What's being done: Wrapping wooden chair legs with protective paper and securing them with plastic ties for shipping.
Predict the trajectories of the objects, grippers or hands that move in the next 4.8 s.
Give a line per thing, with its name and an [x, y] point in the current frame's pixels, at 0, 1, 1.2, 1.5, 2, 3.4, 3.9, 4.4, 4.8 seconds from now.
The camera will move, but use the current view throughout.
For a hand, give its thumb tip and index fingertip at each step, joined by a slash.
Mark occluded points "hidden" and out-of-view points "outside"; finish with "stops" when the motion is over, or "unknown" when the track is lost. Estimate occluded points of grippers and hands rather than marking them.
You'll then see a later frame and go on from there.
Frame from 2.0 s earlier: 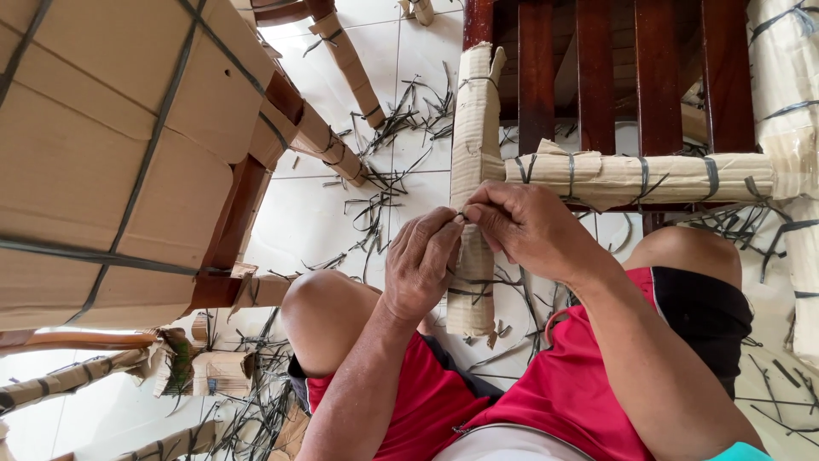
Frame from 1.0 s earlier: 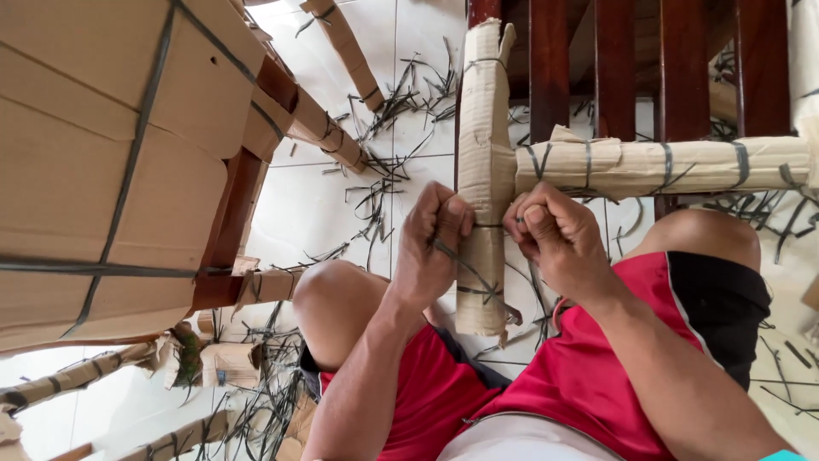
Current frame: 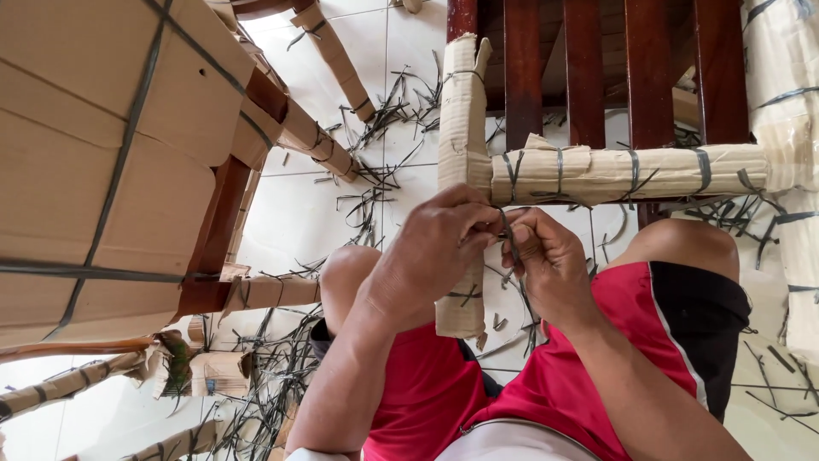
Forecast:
black plastic tie strip: [504, 227] [496, 222] [487, 226] [479, 218] [483, 224] [461, 227] [459, 224] [461, 227] [468, 225]
left hand: [488, 239]/[498, 220] [491, 229]/[500, 221] [465, 213]/[465, 192] [466, 205]/[471, 219] [475, 206]/[472, 218] [451, 207]/[430, 182] [447, 234]/[438, 187] [443, 226]/[453, 208] [458, 241]/[462, 227]
right hand: [514, 226]/[505, 250] [506, 219]/[500, 228] [512, 215]/[505, 227] [510, 207]/[497, 227] [511, 224]/[505, 241] [472, 218]/[470, 214] [478, 218]/[472, 217] [477, 222]/[481, 203] [477, 222]/[484, 206]

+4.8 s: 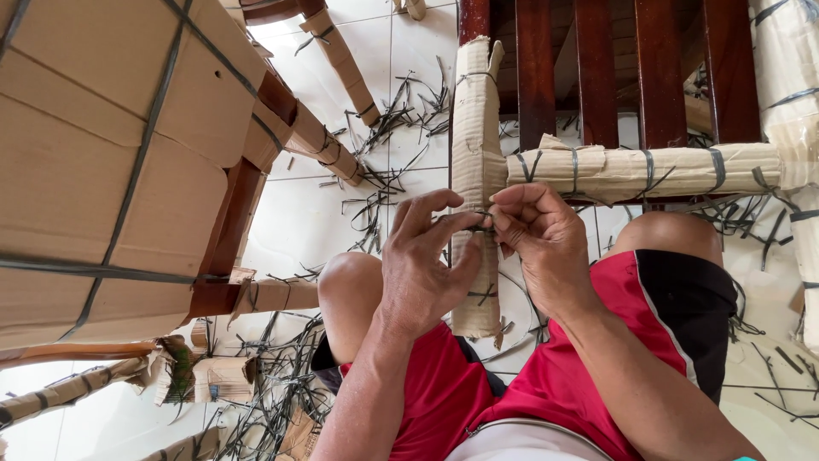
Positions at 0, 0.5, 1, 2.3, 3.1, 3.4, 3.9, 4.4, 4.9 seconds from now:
black plastic tie strip: [484, 220] [481, 223] [483, 231] [534, 203] [492, 175] [479, 197] [463, 214] [465, 225] [486, 212]
red-handled scissors: hidden hidden hidden [558, 307] [574, 307] [572, 296] [570, 300] [574, 303] [567, 290]
left hand: [475, 236]/[480, 222] [476, 224]/[472, 233] [437, 207]/[454, 230] [519, 210]/[500, 221] [484, 193]/[471, 207] [476, 186]/[481, 197] [467, 195]/[476, 196] [472, 204]/[479, 209] [494, 181]/[490, 199]
right hand: [492, 218]/[499, 202] [493, 218]/[497, 209] [517, 225]/[514, 245] [538, 249]/[524, 259] [543, 320]/[556, 306] [551, 319]/[566, 309] [554, 317]/[578, 305] [567, 314]/[599, 310] [565, 288]/[558, 289]

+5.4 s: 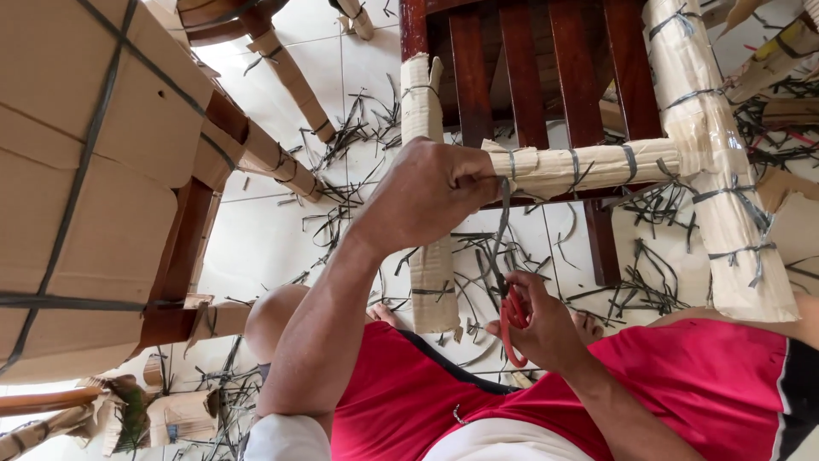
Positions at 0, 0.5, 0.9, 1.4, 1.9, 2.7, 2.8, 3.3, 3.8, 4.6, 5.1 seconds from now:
black plastic tie strip: [504, 205] [502, 201] [495, 203] [499, 207] [457, 183] [405, 167] [402, 171] [436, 172] [464, 82] [475, 131] [442, 123]
red-handled scissors: [509, 307] [480, 285] [475, 285] [481, 288] [491, 285] [495, 320] stops
left hand: [491, 186]/[489, 199] [495, 185]/[487, 204] [491, 185]/[482, 208] [492, 192]/[482, 210] [451, 159]/[458, 174] [400, 136]/[411, 120] [397, 140]/[409, 121] [432, 163]/[444, 134] [403, 142]/[384, 99] [374, 124]/[433, 138] [379, 123]/[382, 113]
right hand: [488, 327]/[507, 278] [467, 295]/[482, 254] [464, 294]/[475, 251] [466, 288]/[478, 248] [479, 286]/[492, 259] [491, 311]/[494, 320] [490, 301]/[492, 314] [430, 232]/[442, 144] [498, 92]/[501, 103] [471, 127]/[478, 137] [459, 114]/[463, 133]

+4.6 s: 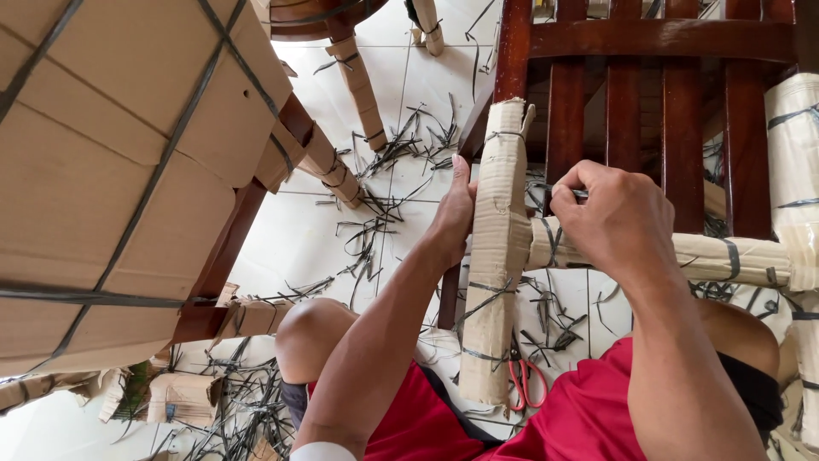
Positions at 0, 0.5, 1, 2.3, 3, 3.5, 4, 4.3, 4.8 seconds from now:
black plastic tie strip: [563, 193] [532, 180] [505, 177] [473, 169] [494, 178] [491, 181] [494, 180] [466, 177] [494, 188]
left hand: [455, 161]/[506, 183] [460, 160]/[465, 150] [483, 161]/[487, 150] [491, 183]/[499, 168] [495, 176]/[495, 170] [496, 180]/[490, 178] [474, 188]/[471, 197] [452, 163]/[458, 179] [475, 162]/[481, 185]
right hand: [566, 194]/[570, 204] [559, 180]/[556, 198] [525, 151]/[518, 178] [515, 184]/[516, 186] [517, 159]/[499, 158] [509, 177]/[507, 178] [539, 187]/[539, 192] [506, 170]/[504, 195] [531, 159]/[531, 191]

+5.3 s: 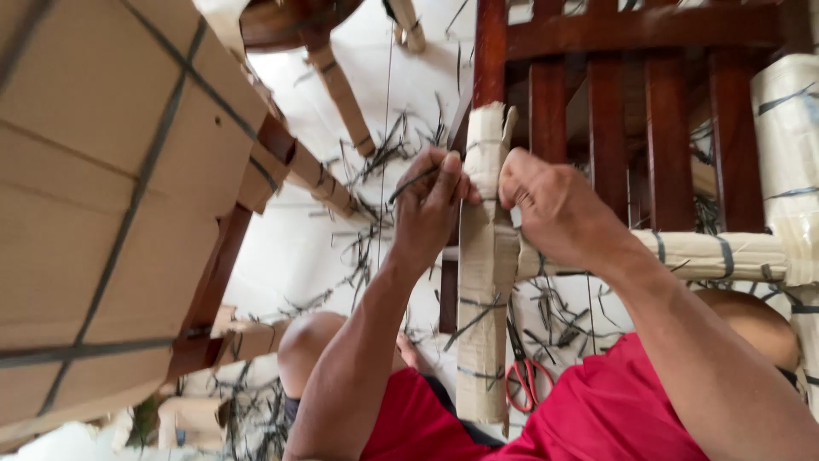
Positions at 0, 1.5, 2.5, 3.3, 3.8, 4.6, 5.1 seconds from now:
black plastic tie strip: [479, 199] [470, 173] [482, 197] [489, 196] [493, 198] [487, 193] [494, 202]
left hand: [451, 156]/[461, 178] [468, 181]/[457, 157] [475, 195]/[473, 176] [489, 206]/[489, 204] [483, 204]/[493, 184] [452, 197]/[446, 209] [472, 189]/[470, 209]
right hand: [493, 177]/[507, 203] [476, 188]/[488, 183] [493, 188]/[497, 210] [498, 176]/[504, 204] [494, 179]/[500, 207] [546, 151]/[572, 180] [526, 144]/[529, 184]

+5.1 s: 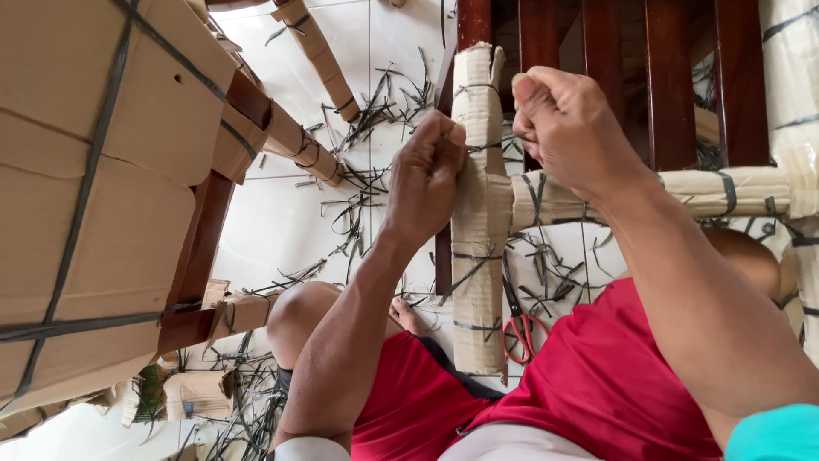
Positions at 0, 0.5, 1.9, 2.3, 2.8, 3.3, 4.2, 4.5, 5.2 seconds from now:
black plastic tie strip: [484, 146] [491, 133] [461, 137] [466, 138] [462, 137] [476, 135] [491, 147] stops
left hand: [460, 134]/[459, 155] [473, 139]/[481, 136] [467, 140]/[456, 133] [459, 133]/[465, 116] [456, 129]/[462, 121] [438, 147]/[440, 153] [484, 159]/[488, 125] [479, 150]/[453, 108] [480, 148]/[479, 166]
right hand: [515, 77]/[520, 123] [512, 104]/[519, 122] [488, 129]/[489, 143] [487, 118]/[469, 118] [478, 116]/[485, 135] [521, 121]/[527, 137] [510, 332]/[509, 334] [555, 316]/[542, 302] [815, 265]/outside

